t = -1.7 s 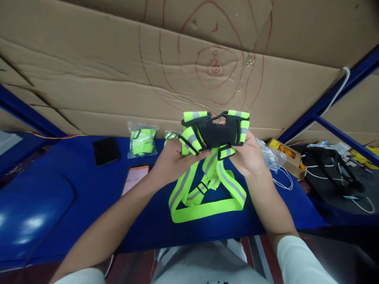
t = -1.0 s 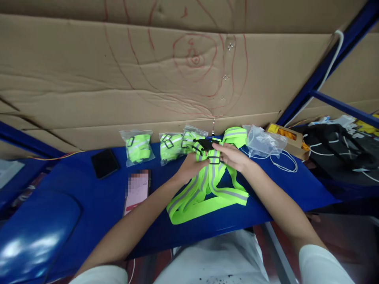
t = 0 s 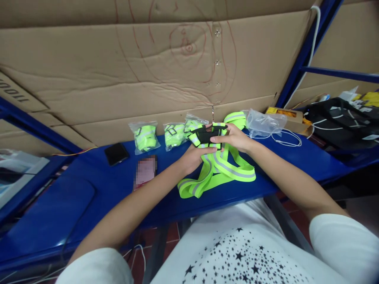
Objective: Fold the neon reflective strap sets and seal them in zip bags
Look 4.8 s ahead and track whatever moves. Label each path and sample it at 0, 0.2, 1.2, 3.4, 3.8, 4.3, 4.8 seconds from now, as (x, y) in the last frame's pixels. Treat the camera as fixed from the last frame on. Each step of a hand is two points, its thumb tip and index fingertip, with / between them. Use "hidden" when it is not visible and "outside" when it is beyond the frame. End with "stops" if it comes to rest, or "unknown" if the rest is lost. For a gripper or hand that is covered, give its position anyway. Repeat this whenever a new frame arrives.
neon reflective strap set: (213, 158) (213, 163) (218, 179) (204, 172) (206, 168) (208, 169) (211, 173)
left hand: (219, 151)/(219, 139) (221, 155)/(221, 146) (222, 174)/(228, 172) unknown
right hand: (211, 143)/(203, 128) (209, 149)/(203, 137) (223, 158)/(208, 155) (224, 173)/(207, 169) (220, 177)/(202, 160) (222, 168)/(203, 152) (222, 164)/(207, 159)

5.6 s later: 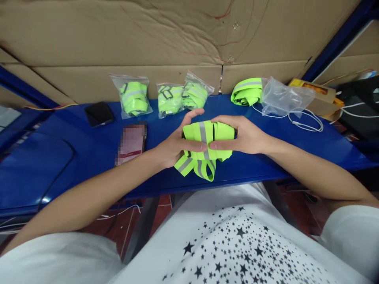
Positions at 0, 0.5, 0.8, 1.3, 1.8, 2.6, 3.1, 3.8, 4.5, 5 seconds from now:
neon reflective strap set: (205, 144) (208, 142) (214, 133) (192, 138) (197, 132) (197, 121) (188, 113) (199, 122) (191, 116) (187, 113)
clear zip bag: (285, 97) (285, 97) (285, 97) (285, 97) (285, 97) (285, 97) (287, 83) (213, 96) (246, 78) (220, 91)
left hand: (209, 149)/(204, 110) (201, 128)/(206, 109) (201, 143)/(220, 136) (195, 120)/(203, 111) (202, 140)/(196, 103) (210, 135)/(202, 115) (201, 119)/(198, 108) (209, 130)/(205, 115) (202, 120)/(198, 111) (195, 115)/(194, 102)
right hand: (209, 150)/(201, 129) (208, 145)/(202, 131) (216, 131)/(208, 119) (210, 141)/(187, 139) (206, 124)/(205, 107) (214, 110)/(204, 100) (270, 84)/(270, 84) (223, 124)/(217, 113) (218, 115)/(220, 111) (220, 109)/(221, 107)

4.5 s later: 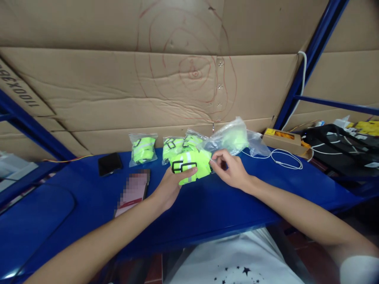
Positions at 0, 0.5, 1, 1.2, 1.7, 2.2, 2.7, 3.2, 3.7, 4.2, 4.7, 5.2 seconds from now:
neon reflective strap set: (191, 165) (188, 164) (191, 167) (193, 168) (189, 168) (187, 162) (191, 167) (197, 165) (200, 168) (207, 166) (209, 176) (208, 178)
clear zip bag: (228, 138) (212, 146) (223, 150) (223, 144) (214, 152) (211, 150) (216, 155) (213, 155) (210, 164) (209, 169) (206, 179) (205, 182)
left hand: (199, 169)/(196, 160) (193, 166)/(193, 154) (198, 168)/(198, 159) (199, 170)/(199, 159) (197, 167)/(194, 161) (197, 167)/(192, 158) (203, 173)/(197, 163) (202, 175)/(196, 159) (207, 183)/(200, 158) (207, 187)/(188, 142) (200, 179)/(207, 170) (207, 184)/(207, 167)
right hand: (211, 163)/(213, 159) (213, 158)/(214, 156) (210, 158)/(213, 159) (211, 159)/(212, 160) (211, 168)/(209, 166) (205, 171)/(205, 161) (210, 167)/(212, 169) (207, 167)/(212, 169) (204, 182)/(204, 159) (210, 174)/(208, 153) (213, 183)/(207, 160) (207, 185)/(204, 172)

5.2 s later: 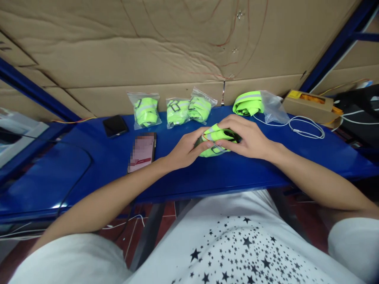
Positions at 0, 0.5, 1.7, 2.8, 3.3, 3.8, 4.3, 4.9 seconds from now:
neon reflective strap set: (217, 140) (208, 146) (200, 167) (197, 161) (198, 162) (199, 169) (201, 177) (200, 176)
clear zip bag: (214, 144) (205, 146) (200, 163) (199, 156) (199, 157) (201, 164) (205, 172) (205, 173)
left hand: (216, 146)/(216, 130) (221, 158)/(219, 136) (206, 136)/(207, 133) (197, 126)/(203, 134) (202, 131)/(204, 135) (206, 137)/(210, 141) (210, 146)/(212, 150) (210, 143)/(207, 148)
right hand: (216, 147)/(213, 133) (215, 157)/(209, 147) (219, 144)/(218, 143) (221, 136)/(228, 142) (222, 141)/(229, 139) (223, 148)/(231, 149) (224, 151)/(228, 155) (223, 158)/(233, 154)

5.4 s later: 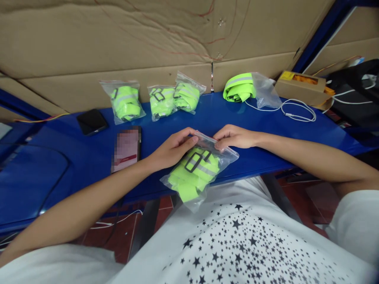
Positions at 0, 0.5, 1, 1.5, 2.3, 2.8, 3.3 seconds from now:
clear zip bag: (198, 167) (199, 169) (195, 174) (196, 174) (198, 174) (200, 175) (201, 176)
left hand: (201, 138)/(202, 140) (200, 138)/(203, 136) (198, 138)/(196, 141) (202, 142)/(199, 141) (201, 144)/(199, 145) (204, 148)/(209, 144) (203, 152)/(210, 142)
right hand: (214, 149)/(222, 152) (211, 145)/(219, 151) (212, 148)/(221, 151) (213, 147)/(219, 147) (211, 146)/(219, 147) (212, 146)/(220, 146) (209, 144)/(216, 147)

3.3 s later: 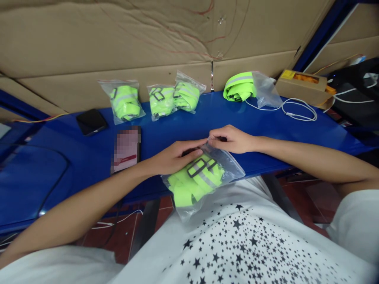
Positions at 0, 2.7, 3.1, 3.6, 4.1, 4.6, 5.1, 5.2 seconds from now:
neon reflective strap set: (195, 179) (128, 100) stops
clear zip bag: (201, 177) (128, 94) stops
neon reflective strap set: (239, 86) (189, 135) (167, 114) (162, 110) (164, 105) (189, 143) (195, 139) (197, 140)
left hand: (203, 152)/(210, 142) (174, 113)/(172, 110) (136, 88)/(140, 87) (127, 87)/(134, 84) (129, 82)/(139, 80) (183, 122)/(188, 124) unknown
right hand: (209, 144)/(216, 147) (195, 150)/(187, 141) (203, 125)/(198, 117) (207, 116)/(204, 105) (211, 119)/(218, 109) (202, 140)/(191, 116) (204, 117)/(202, 123) (204, 117)/(203, 122)

